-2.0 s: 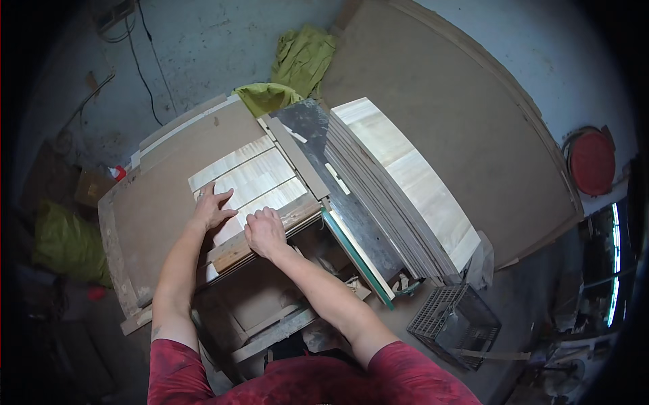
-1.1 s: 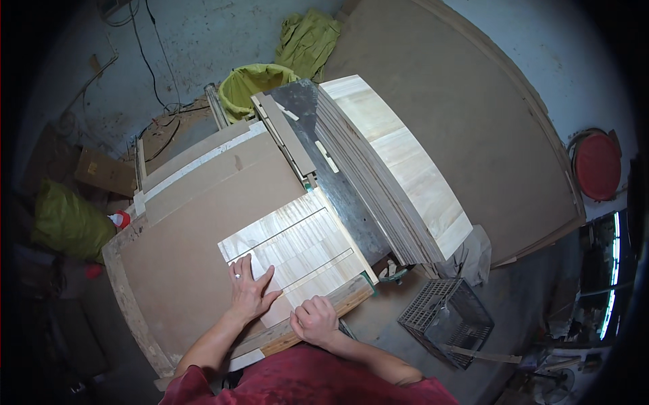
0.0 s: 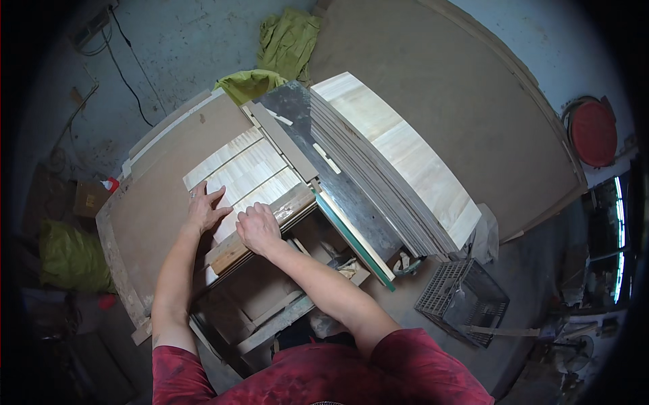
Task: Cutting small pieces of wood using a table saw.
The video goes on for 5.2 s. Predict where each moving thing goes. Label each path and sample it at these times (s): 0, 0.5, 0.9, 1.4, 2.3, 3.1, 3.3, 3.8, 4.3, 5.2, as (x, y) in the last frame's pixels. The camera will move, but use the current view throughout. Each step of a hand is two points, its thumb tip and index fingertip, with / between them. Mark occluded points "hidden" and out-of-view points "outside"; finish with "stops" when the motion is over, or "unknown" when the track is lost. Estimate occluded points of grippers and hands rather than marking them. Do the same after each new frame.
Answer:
brown sliding saw sled: (177, 187) (220, 255) (232, 270) (193, 218) (196, 245) (214, 250) (182, 215) (177, 215) (222, 279) (185, 210)
pale grooved wood panel: (229, 162) (274, 226) (291, 243) (247, 185) (253, 206) (270, 212) (239, 178) (238, 174) (286, 242) (243, 174)
pale grooved wood panel with pinkish end: (251, 192) (304, 266) (324, 284) (274, 219) (281, 241) (302, 247) (265, 212) (262, 207) (318, 280) (267, 206)
left hand: (230, 211)/(222, 190) (277, 290)/(261, 261) (298, 305)/(287, 281) (249, 242)/(240, 218) (261, 264)/(249, 236) (279, 272)/(270, 248) (244, 230)/(238, 206) (242, 225)/(236, 202) (292, 304)/(281, 279) (245, 226)/(239, 204)
right hand: (238, 224)/(244, 222) (300, 305)/(307, 305) (316, 324)/(322, 325) (261, 258)/(268, 258) (275, 281)/(283, 282) (292, 294)/(298, 295) (250, 248)/(258, 248) (248, 243)/(255, 242) (312, 321)/(320, 323) (251, 245)/(258, 244)

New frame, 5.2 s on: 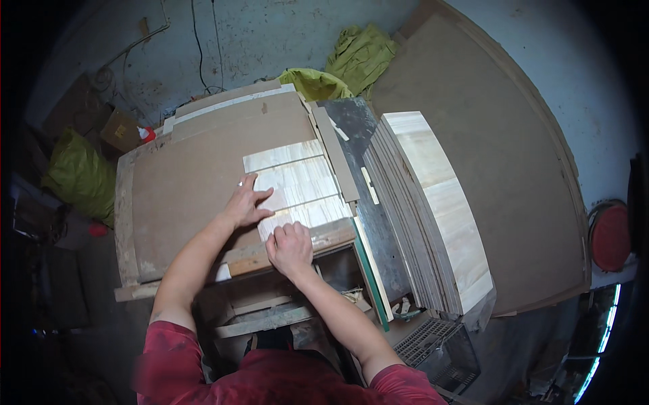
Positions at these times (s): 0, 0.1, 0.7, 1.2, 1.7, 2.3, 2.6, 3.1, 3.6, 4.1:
brown sliding saw sled: (218, 177) (213, 166) (221, 217) (240, 270) (233, 209) (217, 174) (226, 221) (246, 263) (229, 190) (218, 174)
pale grooved wood panel: (286, 164) (280, 152) (291, 196) (317, 260) (300, 192) (286, 158) (300, 200) (320, 254) (295, 174) (288, 157)
pale grooved wood panel with pinkish end: (298, 204) (292, 190) (306, 240) (335, 307) (315, 237) (299, 198) (316, 246) (338, 300) (308, 216) (302, 198)
left hand: (269, 215)/(271, 191) (265, 201)/(266, 178) (275, 254)/(276, 227) (305, 320)/(305, 297) (286, 249)/(286, 225) (269, 208)/(271, 185) (284, 260)/(284, 231) (309, 315)/(309, 290) (281, 228)/(283, 203) (273, 209)/(275, 185)
right hand: (272, 236)/(278, 237) (265, 218)/(272, 219) (282, 278)/(288, 281) (311, 347)/(318, 351) (287, 276)/(293, 278) (268, 229)/(275, 229) (290, 286)/(296, 289) (311, 344)/(318, 348) (278, 254)/(284, 256) (269, 231)/(275, 231)

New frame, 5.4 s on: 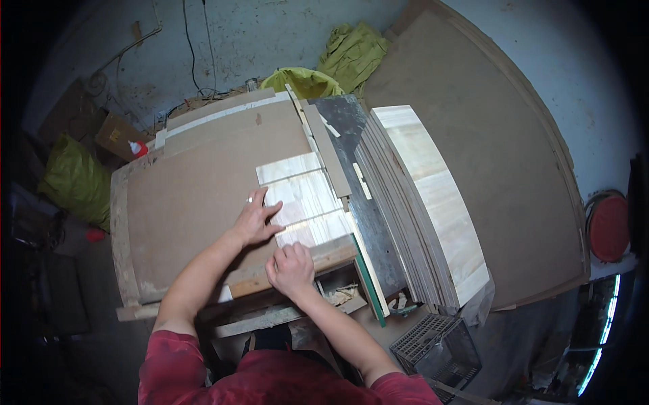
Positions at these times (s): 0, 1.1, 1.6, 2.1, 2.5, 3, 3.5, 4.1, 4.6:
brown sliding saw sled: (220, 194) (226, 257) (233, 235) (204, 167) (207, 184) (232, 260) (230, 225) (204, 167) (219, 230)
pale grooved wood panel: (290, 176) (309, 244) (309, 220) (280, 146) (286, 167) (318, 249) (308, 208) (279, 144) (305, 210)
pale grooved wood panel with pinkish end: (306, 219) (328, 290) (327, 267) (294, 184) (302, 208) (337, 294) (327, 254) (293, 180) (323, 255)
left hand: (280, 230)/(279, 205) (300, 302)/(296, 273) (301, 278)/(298, 250) (273, 194)/(272, 168) (277, 218)/(276, 191) (312, 306)/(309, 279) (304, 264)/(301, 236) (274, 190)/(273, 165) (301, 265)/(298, 237)
right hand: (272, 257)/(279, 259) (299, 332)/(305, 335) (292, 310)/(298, 313) (257, 216)/(264, 217) (265, 244)/(271, 244) (303, 339)/(310, 343) (287, 299)/(295, 302) (253, 211)/(260, 211) (286, 299)/(292, 301)

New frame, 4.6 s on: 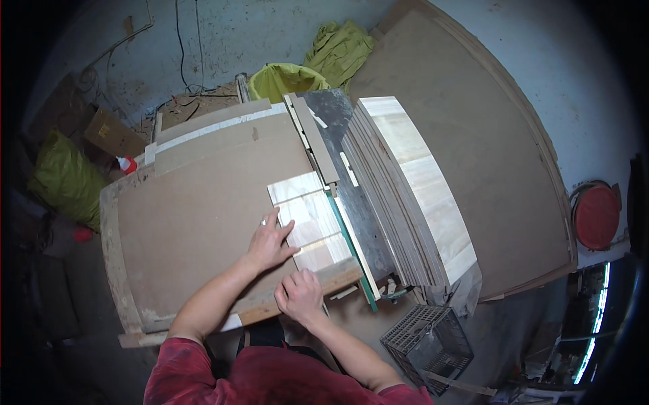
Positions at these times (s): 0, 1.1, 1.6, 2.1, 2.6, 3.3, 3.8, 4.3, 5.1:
brown sliding saw sled: (214, 215) (203, 162) (207, 181) (230, 251) (228, 207) (204, 158) (224, 234) (232, 229) (202, 159)
pale grooved wood panel: (298, 196) (279, 141) (288, 158) (316, 235) (306, 193) (284, 138) (313, 218) (316, 215) (282, 137)
pale grooved wood panel with pinkish end: (316, 241) (293, 175) (303, 197) (337, 281) (324, 237) (297, 171) (334, 262) (336, 260) (297, 170)
left hand: (294, 251)/(291, 223) (276, 183)/(275, 160) (287, 204)/(285, 179) (318, 288)/(315, 261) (309, 243)/(305, 217) (283, 181)/(281, 158) (317, 270)/(314, 242) (323, 265)/(319, 238) (287, 178)/(285, 156)
right hand: (281, 284)/(287, 286) (251, 211)/(257, 211) (263, 234)/(269, 235) (299, 329)/(306, 331) (280, 283)/(288, 284) (252, 207)/(257, 206) (293, 310)/(300, 313) (291, 309)/(300, 312) (250, 207)/(256, 206)

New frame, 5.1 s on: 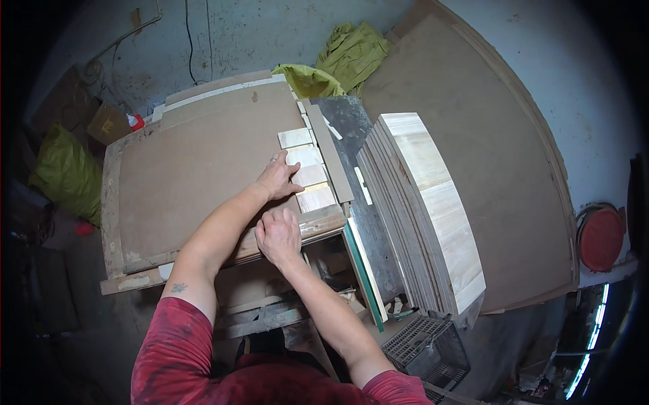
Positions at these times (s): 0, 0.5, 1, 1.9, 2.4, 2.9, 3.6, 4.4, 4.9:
brown sliding saw sled: (209, 169) (221, 243) (238, 287) (270, 235) (319, 146) (231, 135) (231, 263) (203, 171) (214, 209)
pale grooved wood panel: (296, 146) (322, 223) (295, 257) (335, 270) (352, 194) (259, 163) (318, 285) (287, 189) (304, 227)
pale grooved wood panel with pinkish end: (311, 185) (340, 272) (356, 314) (375, 272) (389, 199) (298, 157) (352, 282) (316, 184) (332, 223)
left hand: (299, 191)/(298, 166) (326, 266)/(320, 240) (285, 258)/(273, 241) (329, 286)/(309, 285) (335, 208)/(331, 203) (250, 196)/(251, 190) (312, 303)/(294, 305) (279, 204)/(269, 204) (297, 245)/(284, 245)
right hand: (259, 223)/(266, 222) (293, 317)/(300, 320) (309, 355)/(316, 357) (313, 308)/(320, 309) (328, 219)/(333, 213) (250, 212)/(251, 204) (298, 331)/(304, 331) (258, 226)/(264, 217) (276, 269)/(281, 264)

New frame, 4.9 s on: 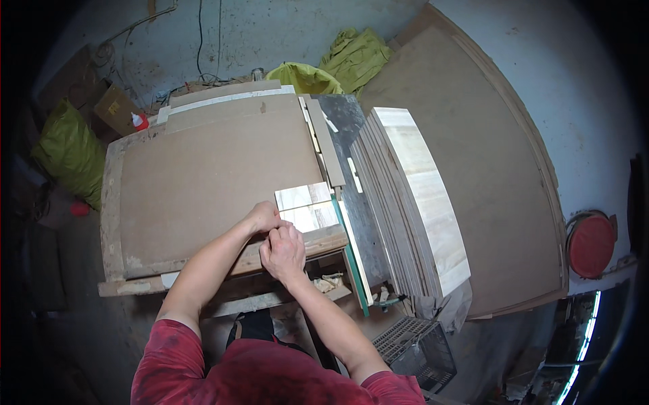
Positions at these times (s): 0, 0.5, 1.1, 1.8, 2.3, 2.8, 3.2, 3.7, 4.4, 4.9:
brown sliding saw sled: (215, 180) (223, 227) (211, 159) (220, 197) (223, 223) (216, 156) (212, 150) (221, 222) (223, 215) (211, 176)
pale grooved wood panel: (295, 209) (312, 256) (293, 186) (306, 224) (317, 252) (303, 184) (300, 177) (320, 247) (322, 239) (311, 199)
pale grooved wood panel with pinkish end: (321, 204) (339, 251) (316, 181) (331, 221) (340, 247) (322, 180) (319, 172) (341, 244) (343, 236) (328, 196)
left hand: (288, 225)/(275, 225) (305, 276)/(291, 272) (288, 201)/(274, 199) (302, 242)/(287, 239) (312, 270)/(298, 268) (297, 201)/(284, 199) (294, 194)/(283, 191) (314, 268)/(303, 262) (317, 259)/(308, 252) (306, 218)/(294, 211)
right hand: (266, 241)/(272, 237) (280, 300)/(287, 299) (256, 216)/(264, 212) (272, 261)/(277, 257) (278, 296)/(286, 294) (259, 213)/(266, 210) (257, 206)/(264, 203) (278, 291)/(287, 290) (274, 282)/(282, 279) (260, 237)/(267, 229)

